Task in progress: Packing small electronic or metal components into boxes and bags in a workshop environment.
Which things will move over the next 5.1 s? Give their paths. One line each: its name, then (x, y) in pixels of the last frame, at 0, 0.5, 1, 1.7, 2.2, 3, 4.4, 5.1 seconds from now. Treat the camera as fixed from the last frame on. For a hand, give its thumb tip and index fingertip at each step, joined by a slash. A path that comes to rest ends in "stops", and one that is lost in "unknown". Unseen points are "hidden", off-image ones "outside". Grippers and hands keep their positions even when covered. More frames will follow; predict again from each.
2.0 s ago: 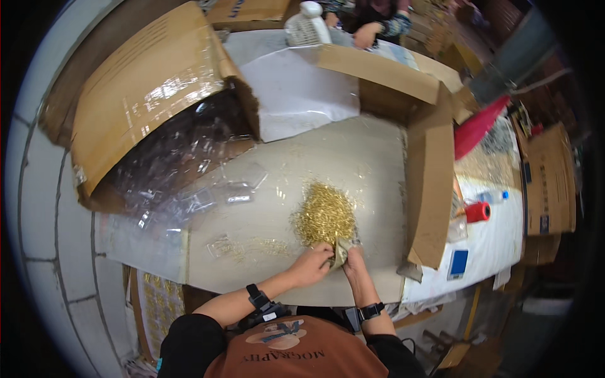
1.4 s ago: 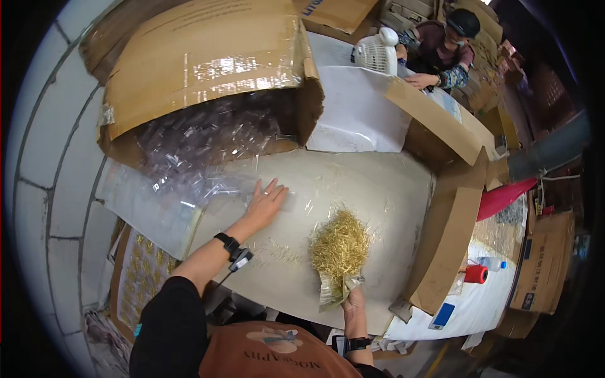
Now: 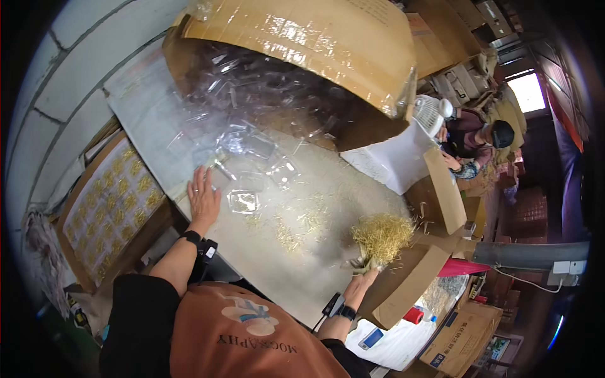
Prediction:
small metal scoop: (365, 264) (365, 273) (370, 273) (315, 210) (330, 210) (330, 319) (390, 265) (381, 272)
tangled clump of gold paper clips: (383, 236) (390, 249) (405, 257) (341, 182) (339, 168) (345, 298) (397, 240) (388, 249)
right hand: (377, 259)/(375, 256) (379, 269)/(375, 264) (384, 268)/(382, 263) (329, 202)/(336, 194) (337, 199)/(351, 188) (350, 295)/(352, 288) (395, 257)/(398, 254) (386, 267)/(389, 263)

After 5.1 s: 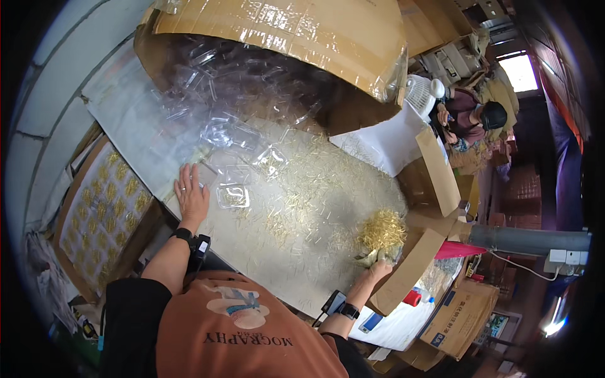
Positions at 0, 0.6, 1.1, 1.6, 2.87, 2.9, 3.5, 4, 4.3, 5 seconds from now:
small metal scoop: (376, 256) (321, 226) (300, 184) (302, 165) (343, 175) (351, 184) (363, 258) (322, 299) (328, 295) (355, 269)
tangled clump of gold paper clips: (382, 232) (328, 189) (313, 137) (309, 128) (340, 138) (351, 144) (384, 227) (332, 276) (337, 269) (365, 245)
right hand: (380, 250)/(383, 246) (336, 207)/(337, 198) (318, 165)/(307, 160) (315, 145)/(315, 138) (350, 154)/(347, 146) (355, 160)/(352, 152) (382, 259)/(378, 252) (343, 296)/(342, 289) (345, 274)/(345, 268) (367, 260)/(371, 255)

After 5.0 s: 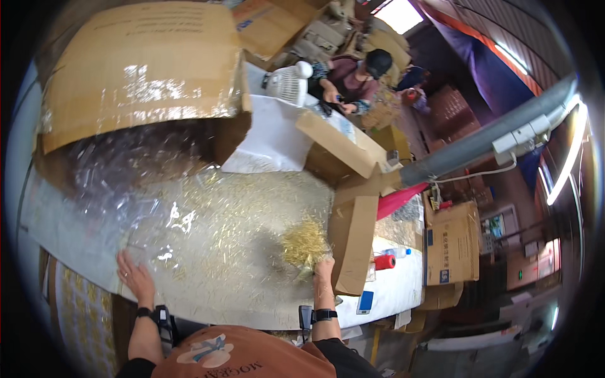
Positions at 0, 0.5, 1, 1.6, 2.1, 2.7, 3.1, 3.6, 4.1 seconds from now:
small metal scoop: (310, 267) (321, 235) (330, 205) (337, 197) stops
tangled clump of gold paper clips: (303, 243) (315, 209) (326, 186) stops
small clear plastic box: (164, 257) (164, 257) (164, 257) (164, 257) (164, 257) (135, 246) (124, 265) (171, 342) (178, 342)
left hand: (138, 265)/(123, 250) (136, 264)/(123, 247) (135, 263)/(121, 249) (135, 264)/(120, 250) (139, 258)/(125, 242) (115, 230)/(112, 232) (112, 240)/(107, 229) (160, 323)/(157, 312) (167, 328)/(173, 325)
right hand: (316, 254)/(318, 248) (324, 225)/(327, 219) (338, 199)/(337, 196) (310, 217)/(319, 203) (261, 267)/(262, 258) (289, 315)/(296, 303) (315, 312)/(327, 311) (228, 289)/(244, 281) (185, 334)/(181, 332)

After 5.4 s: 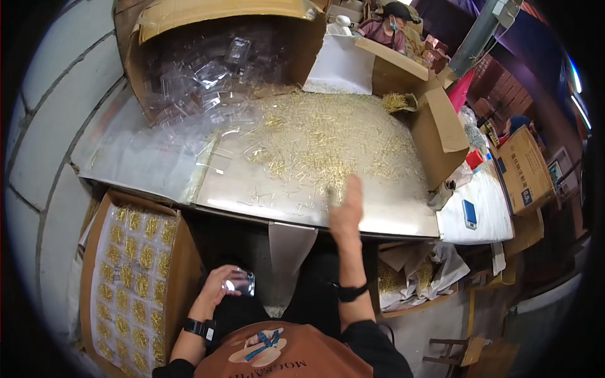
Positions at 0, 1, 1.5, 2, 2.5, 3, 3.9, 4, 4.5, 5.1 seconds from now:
small clear plastic box: (239, 283) (285, 283) (285, 276) (282, 287) (288, 287) (306, 289) (309, 297) (317, 300) (310, 276) (237, 236)
left hand: (233, 266)/(242, 268) (273, 264)/(287, 269) (273, 257)/(286, 259) (270, 265)/(286, 273) (281, 264)/(293, 273) (298, 273)/(307, 269) (285, 269)/(296, 268) (285, 269)/(295, 269) (287, 257)/(301, 259) (233, 224)/(231, 215)
right hand: (328, 189)/(350, 176) (309, 204)/(314, 187) (307, 265)/(301, 249) (323, 294)/(317, 286) (296, 295)/(296, 275) (310, 297)/(315, 273) (292, 303)/(294, 282) (292, 303)/(298, 282) (343, 285)/(345, 271) (342, 289)/(342, 278)

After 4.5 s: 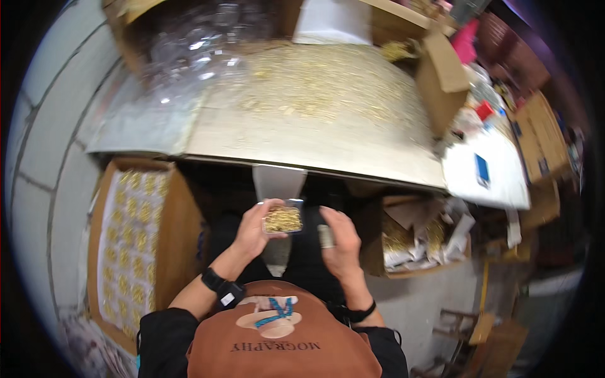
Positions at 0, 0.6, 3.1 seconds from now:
small clear plastic box: (283, 217) (214, 178) hidden
left hand: (265, 202)/(281, 204) (211, 174)/(211, 166) (110, 130)/(114, 106)
right hand: (325, 229)/(324, 213) (329, 237)/(328, 224) (355, 281)/(351, 269)

